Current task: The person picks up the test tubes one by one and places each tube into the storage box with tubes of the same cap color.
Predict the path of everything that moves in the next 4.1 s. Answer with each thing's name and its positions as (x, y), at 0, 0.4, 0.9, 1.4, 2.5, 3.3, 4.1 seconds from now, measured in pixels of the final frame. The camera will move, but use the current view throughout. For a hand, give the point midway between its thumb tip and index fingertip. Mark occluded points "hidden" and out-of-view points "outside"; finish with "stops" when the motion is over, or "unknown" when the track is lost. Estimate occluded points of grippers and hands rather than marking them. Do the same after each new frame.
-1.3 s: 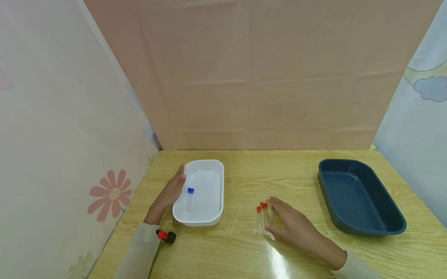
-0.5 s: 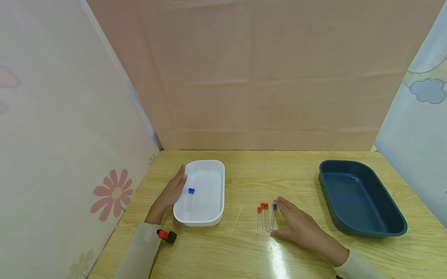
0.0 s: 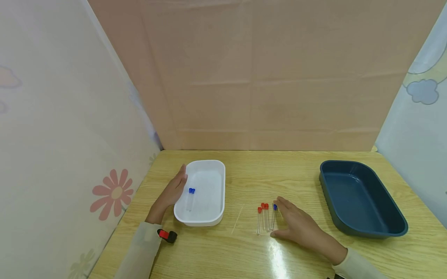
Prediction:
blue-capped test tube: (274, 217) (274, 217) (274, 217) (275, 217) (272, 210) (263, 206) (253, 204)
right hand: (278, 219) (277, 219) (278, 219) (279, 218) (277, 211) (268, 207) (257, 205)

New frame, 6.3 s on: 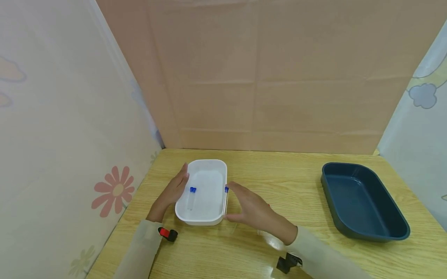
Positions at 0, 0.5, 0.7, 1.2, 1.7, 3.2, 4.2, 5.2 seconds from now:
blue-capped test tube: (226, 202) (219, 203) (217, 202) (212, 201) (208, 199) (200, 198) (197, 199) (195, 199)
right hand: (227, 203) (222, 204) (220, 204) (214, 203) (209, 201) (201, 199) (198, 201) (197, 204)

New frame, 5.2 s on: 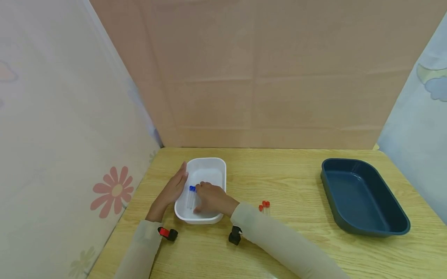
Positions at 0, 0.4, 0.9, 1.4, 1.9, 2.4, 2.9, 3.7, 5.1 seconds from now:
right hand: (197, 203) (196, 203) (196, 202) (194, 199) (198, 196) (209, 195) (223, 194) (247, 195) (305, 187)

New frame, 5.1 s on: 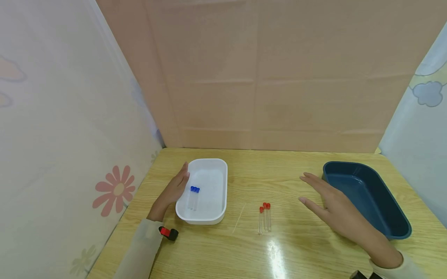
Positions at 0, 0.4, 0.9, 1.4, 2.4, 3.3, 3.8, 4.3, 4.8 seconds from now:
right hand: (306, 189) (323, 188) (342, 187) (366, 185) (391, 187) (387, 188) (386, 189) stops

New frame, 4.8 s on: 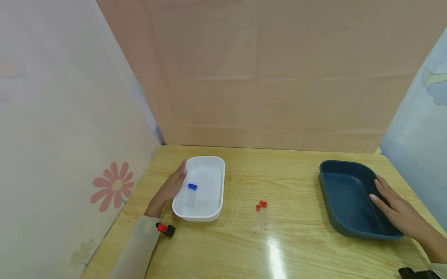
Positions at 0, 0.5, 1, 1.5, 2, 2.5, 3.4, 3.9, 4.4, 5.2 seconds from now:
left hand: (187, 166) (187, 166) (183, 163) (184, 163) (196, 167) (209, 173) (227, 185) (232, 189) (243, 196) (258, 212)

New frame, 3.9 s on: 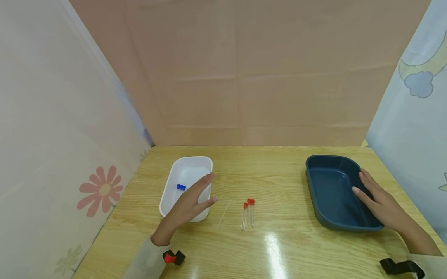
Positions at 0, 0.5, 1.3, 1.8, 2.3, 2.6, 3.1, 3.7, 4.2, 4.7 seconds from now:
left hand: (218, 188) (229, 195) (244, 211) (249, 219) (248, 218) (249, 218) stops

